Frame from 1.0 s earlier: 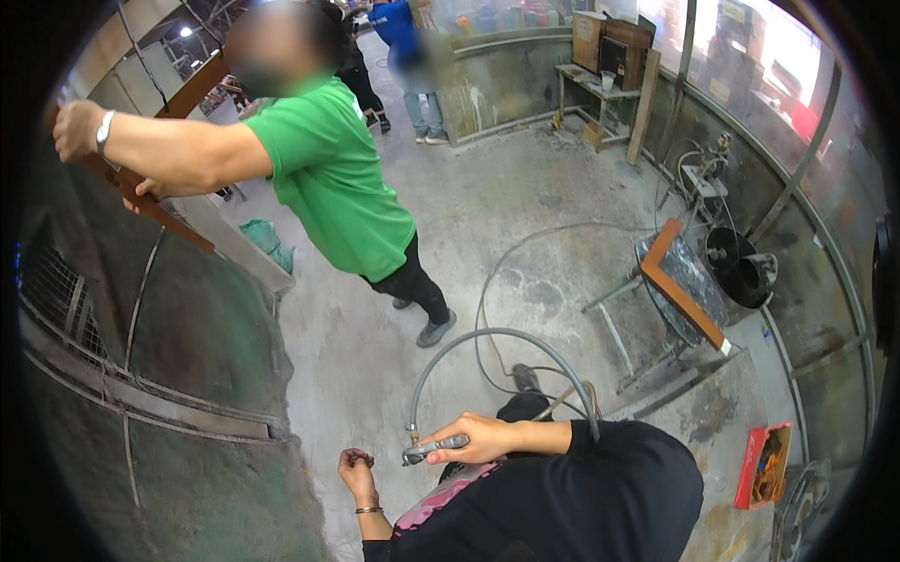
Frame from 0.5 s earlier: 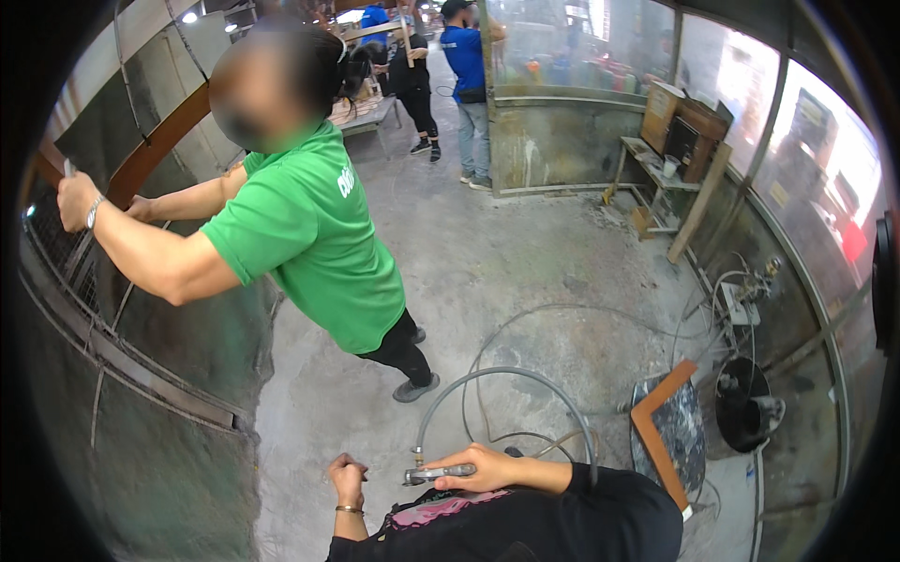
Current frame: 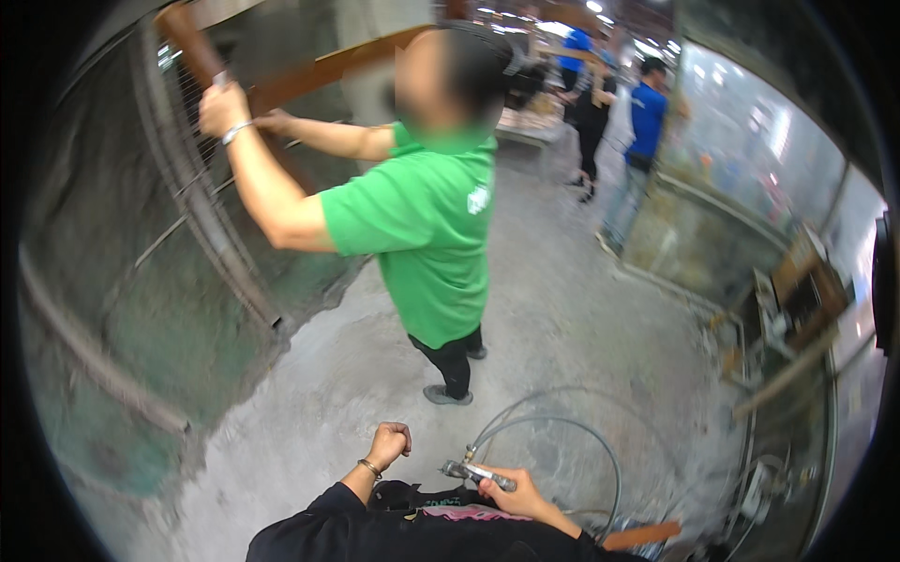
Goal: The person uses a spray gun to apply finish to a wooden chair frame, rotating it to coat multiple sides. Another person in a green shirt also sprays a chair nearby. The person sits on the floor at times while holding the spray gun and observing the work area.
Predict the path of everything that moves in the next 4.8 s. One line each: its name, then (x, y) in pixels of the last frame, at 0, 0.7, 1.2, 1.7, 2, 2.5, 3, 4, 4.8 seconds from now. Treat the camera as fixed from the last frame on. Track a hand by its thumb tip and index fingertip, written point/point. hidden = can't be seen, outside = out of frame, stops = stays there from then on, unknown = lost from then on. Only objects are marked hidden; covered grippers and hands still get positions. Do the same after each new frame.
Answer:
metal spray gun with hose: (475, 473) (443, 466) (450, 463) (436, 472) (433, 474) (439, 474) (435, 478) (434, 393) (405, 352)
brown wooden chair back frame: (330, 67) (330, 67) (330, 67) (330, 67) (330, 67) (330, 67) (330, 67) (263, 107) (206, 144)
left hand: (399, 442)/(409, 446) (362, 437)/(368, 436) (365, 420)/(374, 446) (362, 442)/(364, 427) (369, 451)/(369, 428) (372, 434)/(374, 432) (369, 442)/(373, 440) (251, 98)/(241, 80) unknown
right hand: (477, 481)/(471, 466) (451, 468)/(443, 460) (456, 469)/(447, 457) (438, 481)/(432, 466) (433, 485)/(429, 471) (436, 484)/(432, 469) (434, 489)/(430, 475) (432, 398)/(433, 385) (402, 356)/(404, 348)

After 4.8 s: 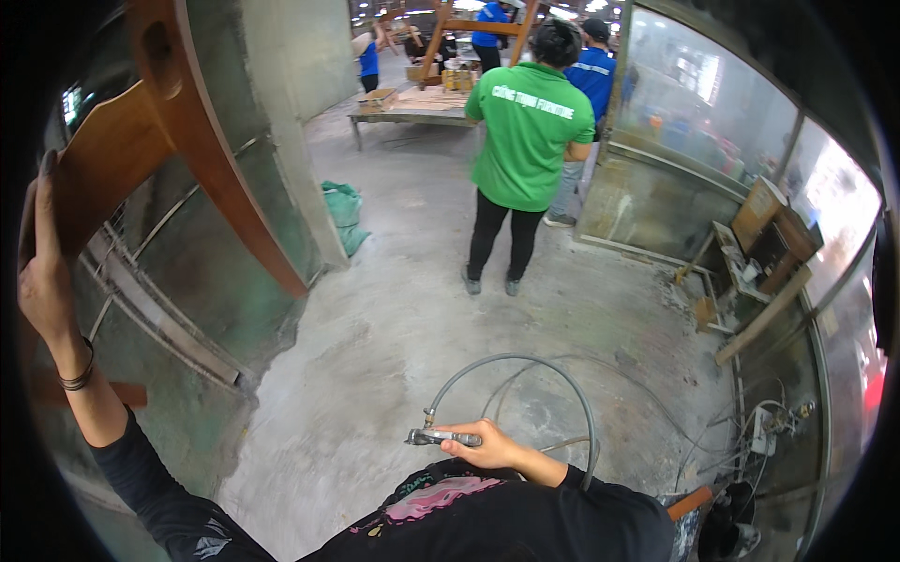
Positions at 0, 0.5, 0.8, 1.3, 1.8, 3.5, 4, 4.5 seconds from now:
metal spray gun with hose: (440, 437) (491, 456) (536, 460) (556, 472) (527, 521) (581, 545) (599, 513) (591, 522)
brown wooden chair back frame: hidden hidden (44, 321) (67, 314) hidden hidden hidden hidden
right hand: (441, 446)/(434, 430) (496, 464)/(481, 453) (541, 465)/(525, 455) (564, 481)/(545, 469) (533, 532)/(514, 516) (590, 555)/(569, 538) (608, 520)/(587, 506) (600, 530)/(579, 516)

